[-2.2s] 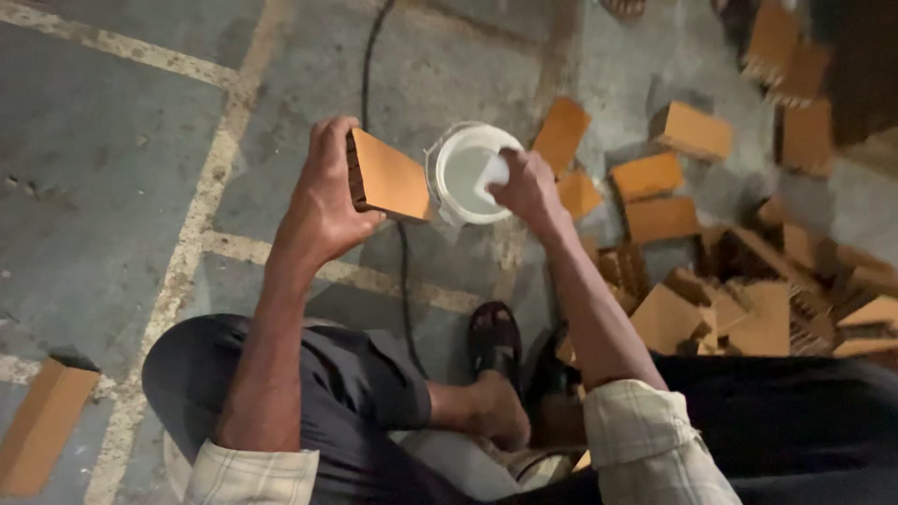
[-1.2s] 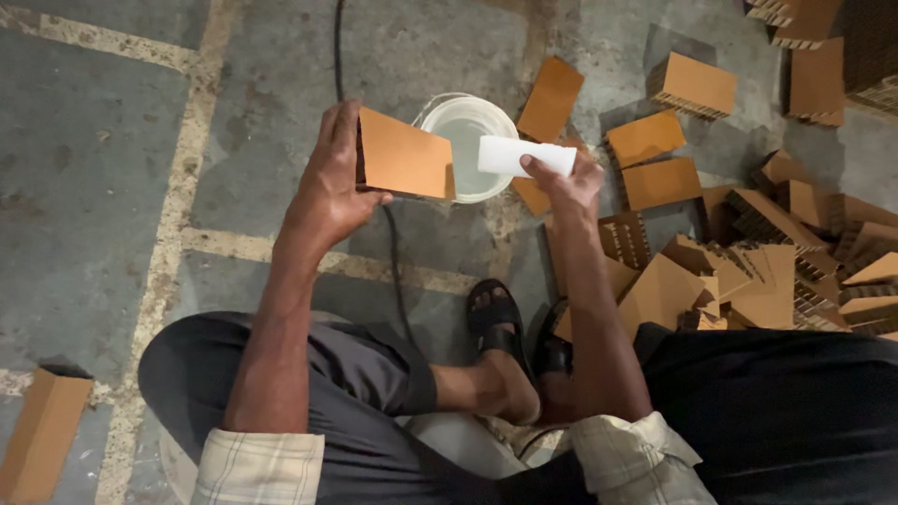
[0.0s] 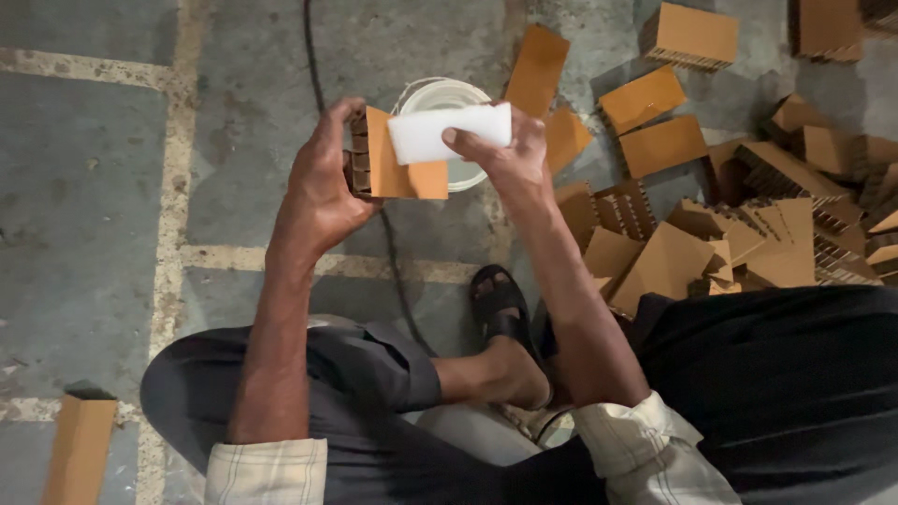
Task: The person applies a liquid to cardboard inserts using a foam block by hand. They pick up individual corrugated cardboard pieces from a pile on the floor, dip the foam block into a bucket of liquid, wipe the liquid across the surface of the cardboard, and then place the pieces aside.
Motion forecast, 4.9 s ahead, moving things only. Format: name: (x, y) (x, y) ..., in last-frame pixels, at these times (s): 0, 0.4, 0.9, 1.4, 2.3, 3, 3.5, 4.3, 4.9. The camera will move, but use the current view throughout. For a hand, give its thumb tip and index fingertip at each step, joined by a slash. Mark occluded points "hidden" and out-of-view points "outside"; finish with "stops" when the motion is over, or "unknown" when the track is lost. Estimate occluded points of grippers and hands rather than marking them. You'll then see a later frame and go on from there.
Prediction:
white foam block: (449, 133) (467, 136) (437, 127) (439, 118) (447, 166) (447, 162) (442, 166) (427, 179) (501, 85)
brown corrugated cardboard piece: (397, 163) (402, 157) (405, 164) (408, 165) (406, 144) (406, 147) (400, 151) (395, 146) (391, 145)
left hand: (395, 185)/(361, 101) (395, 186)/(367, 104) (400, 190)/(365, 101) (401, 185)/(365, 99) (397, 189)/(368, 102) (402, 189)/(368, 103) (397, 188)/(366, 105) (399, 187)/(360, 104) (378, 182)/(342, 94)
right hand: (446, 132)/(461, 115) (460, 145)/(484, 115) (432, 136)/(457, 103) (440, 132)/(459, 99) (448, 185)/(448, 149) (445, 181)/(446, 146) (443, 182)/(447, 148) (424, 195)/(421, 160) (504, 86)/(525, 56)

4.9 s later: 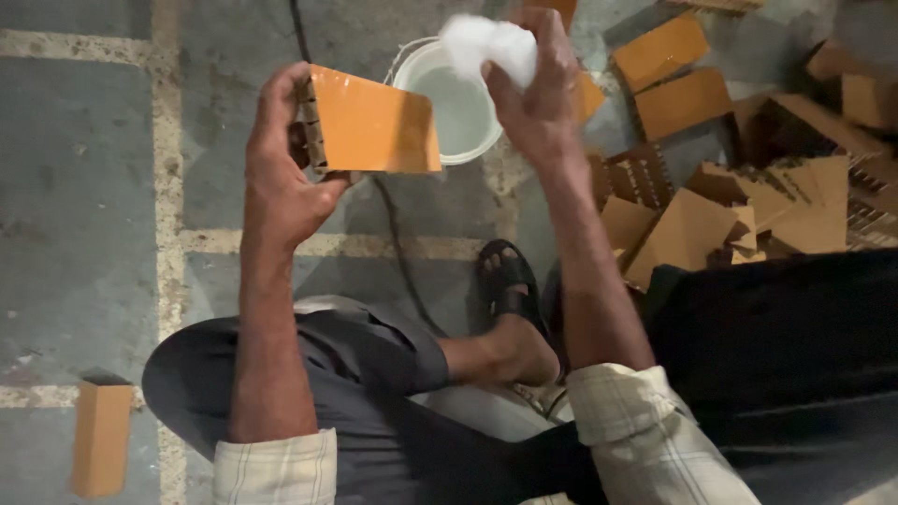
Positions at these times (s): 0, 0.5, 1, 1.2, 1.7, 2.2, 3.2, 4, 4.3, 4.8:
white foam block: (490, 49) (481, 92) (492, 117) (513, 105) (501, 109) (409, 88) (468, 81) (421, 99) (442, 105) (451, 78)
left hand: (360, 164)/(311, 69) (362, 156)/(302, 67) (365, 166)/(312, 76) (365, 166)/(312, 73) (367, 168)/(323, 74) (372, 156)/(334, 69) (363, 154)/(311, 66) (357, 149)/(306, 59) (358, 152)/(306, 65) (364, 145)/(297, 61)
right hand: (493, 51)/(514, 15) (487, 114)/(490, 72) (496, 116)/(511, 92) (514, 123)/(528, 111) (511, 111)/(525, 91) (411, 100)/(430, 60) (465, 91)/(467, 49) (425, 114)/(431, 63) (435, 100)/(441, 56) (436, 86)/(463, 40)

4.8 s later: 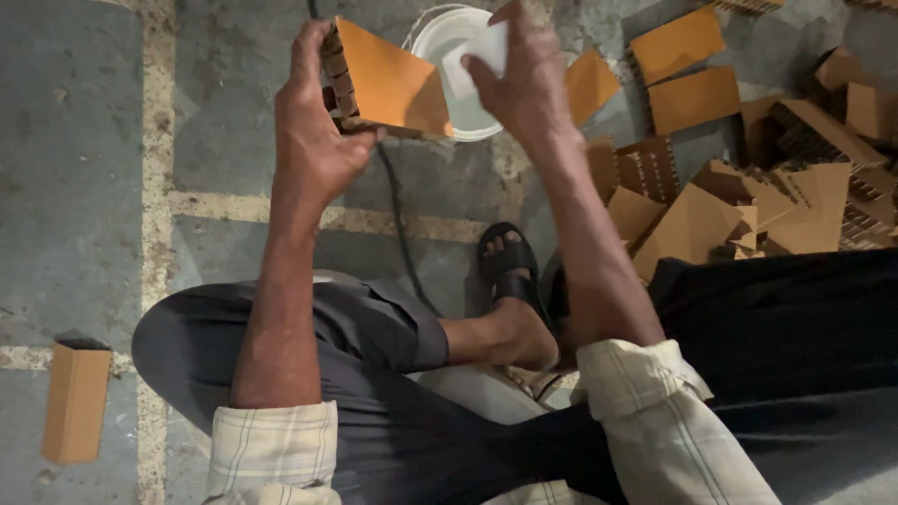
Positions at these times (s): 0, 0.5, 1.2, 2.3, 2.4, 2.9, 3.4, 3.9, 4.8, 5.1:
white foam block: (477, 59) (489, 58) (432, 90) (425, 98) (416, 95) (447, 112) (451, 41) (426, 65) outside outside
brown corrugated cardboard piece: (387, 81) (396, 84) (377, 82) (385, 81) (384, 81) (374, 89) (376, 99) (394, 121) (473, 122) (580, 93)
left hand: (389, 118)/(333, 23) (387, 111)/(341, 32) (393, 99)/(330, 34) (385, 111)/(333, 34) (387, 110)/(332, 32) (392, 111)/(329, 33) (381, 121)/(328, 35) (391, 124)/(339, 44) (414, 160)/(358, 70) (542, 127)/(503, 86)
right hand: (462, 66)/(493, 21) (482, 51)/outside (424, 98)/(450, 59) (433, 108)/(447, 72) (422, 108)/(435, 67) (448, 119)/(458, 89) (455, 48)/(472, 6) (435, 49)/(466, 22) outside outside

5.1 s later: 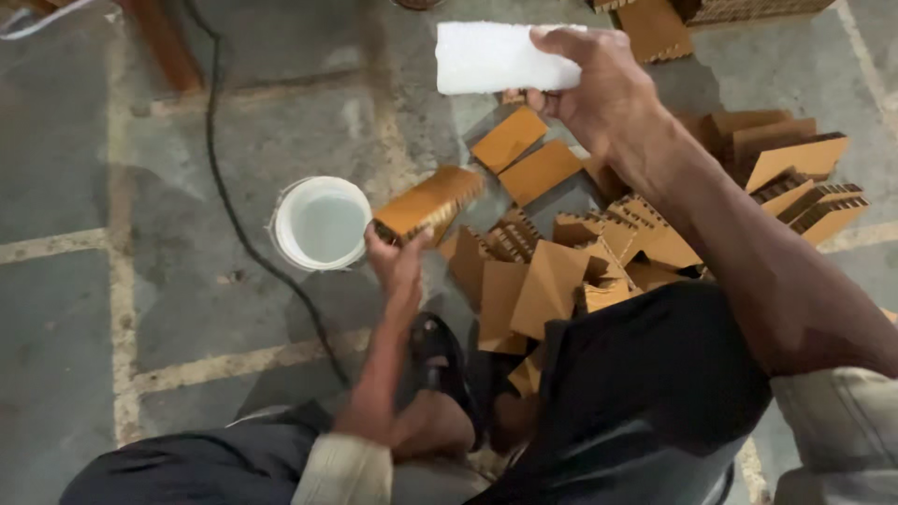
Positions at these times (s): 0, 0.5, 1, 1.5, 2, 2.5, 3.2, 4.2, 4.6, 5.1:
white foam block: (508, 58) (518, 67) hidden hidden hidden hidden (549, 74) (583, 61) hidden hidden
brown corrugated cardboard piece: (425, 203) (424, 132) stops
brown corrugated cardboard piece: (435, 203) (435, 203) (435, 203) (427, 201) (429, 196) (382, 155) (399, 161) (361, 126) stops
left hand: (428, 231)/(389, 210) (420, 190)/(382, 186) (428, 254)/(387, 240) (423, 235)/(390, 220) (425, 237)/(389, 216) (389, 226)/(347, 201) (423, 191)/(369, 171) (450, 234)/(446, 237) (531, 283)/(529, 292) (491, 290)/(488, 280)
right hand: (538, 35)/(524, 38) (575, 14)/(540, 42) unknown

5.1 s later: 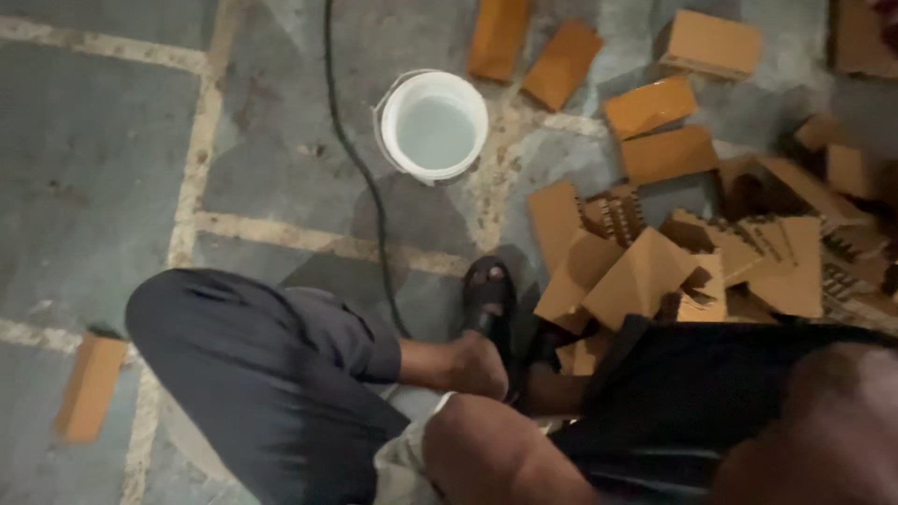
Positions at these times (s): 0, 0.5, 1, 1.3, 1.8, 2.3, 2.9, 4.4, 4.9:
white foam block: hidden hidden outside outside (556, 97) (461, 89) (440, 129) (405, 107) (421, 110)
brown corrugated cardboard piece: hidden hidden hidden (551, 244) (356, 173) (340, 145) (344, 139) (371, 131) (374, 130)
left hand: (632, 242)/(633, 231) (593, 215)/(560, 175) (672, 281)/(659, 255) (568, 269)/(558, 228) (350, 153)/(320, 114) (355, 183)/(321, 118) (351, 182)/(306, 90) (372, 170)/(347, 75) (378, 169)/(346, 74)
right hand: (651, 92)/(642, 93) (679, 61)/(678, 51) outside outside (563, 110)/(573, 58) (465, 103)/(472, 60) (441, 142)/(446, 112) (407, 111)/(426, 90) (418, 118)/(439, 95)

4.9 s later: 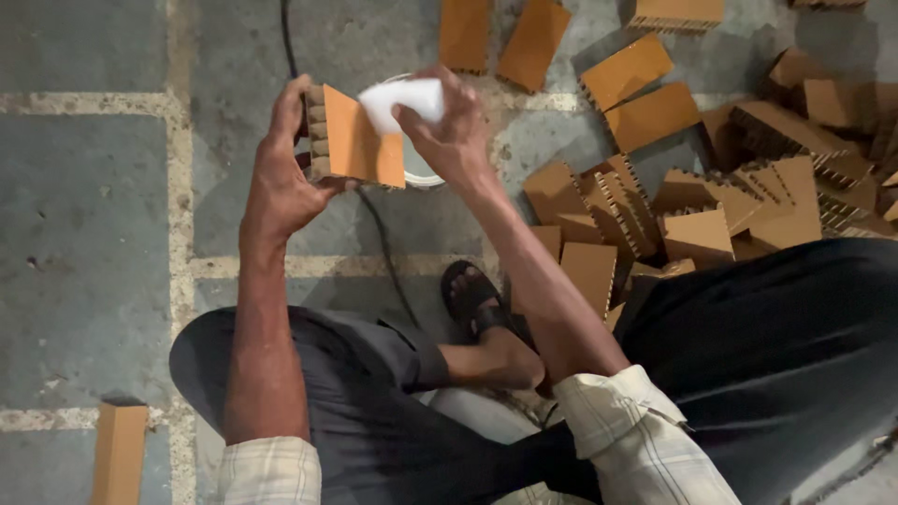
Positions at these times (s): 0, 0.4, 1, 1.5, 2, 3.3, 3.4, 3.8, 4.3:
white foam block: (401, 105) (403, 130) (417, 146) (456, 146) (469, 114) (414, 134) (424, 132) (433, 122) (468, 147)
brown corrugated cardboard piece: (356, 139) (349, 137) (361, 127) (338, 61) (353, 130) (346, 116) stops
left hand: (366, 181)/(313, 79) (368, 181)/(304, 78) (366, 167)/(329, 68) (326, 101)/outside (355, 164)/(311, 70) (359, 158)/(308, 58) (354, 157)/(303, 55) (340, 154)/(284, 55) (345, 154)/(292, 61)
right hand: (400, 115)/(419, 85) (399, 134)/(412, 100) (417, 147)/(431, 123) (456, 156)/(467, 139) (467, 120)/(484, 110) (412, 142)/(424, 113) (422, 136)/(432, 110) (436, 137)/(439, 105) (463, 154)/(483, 134)

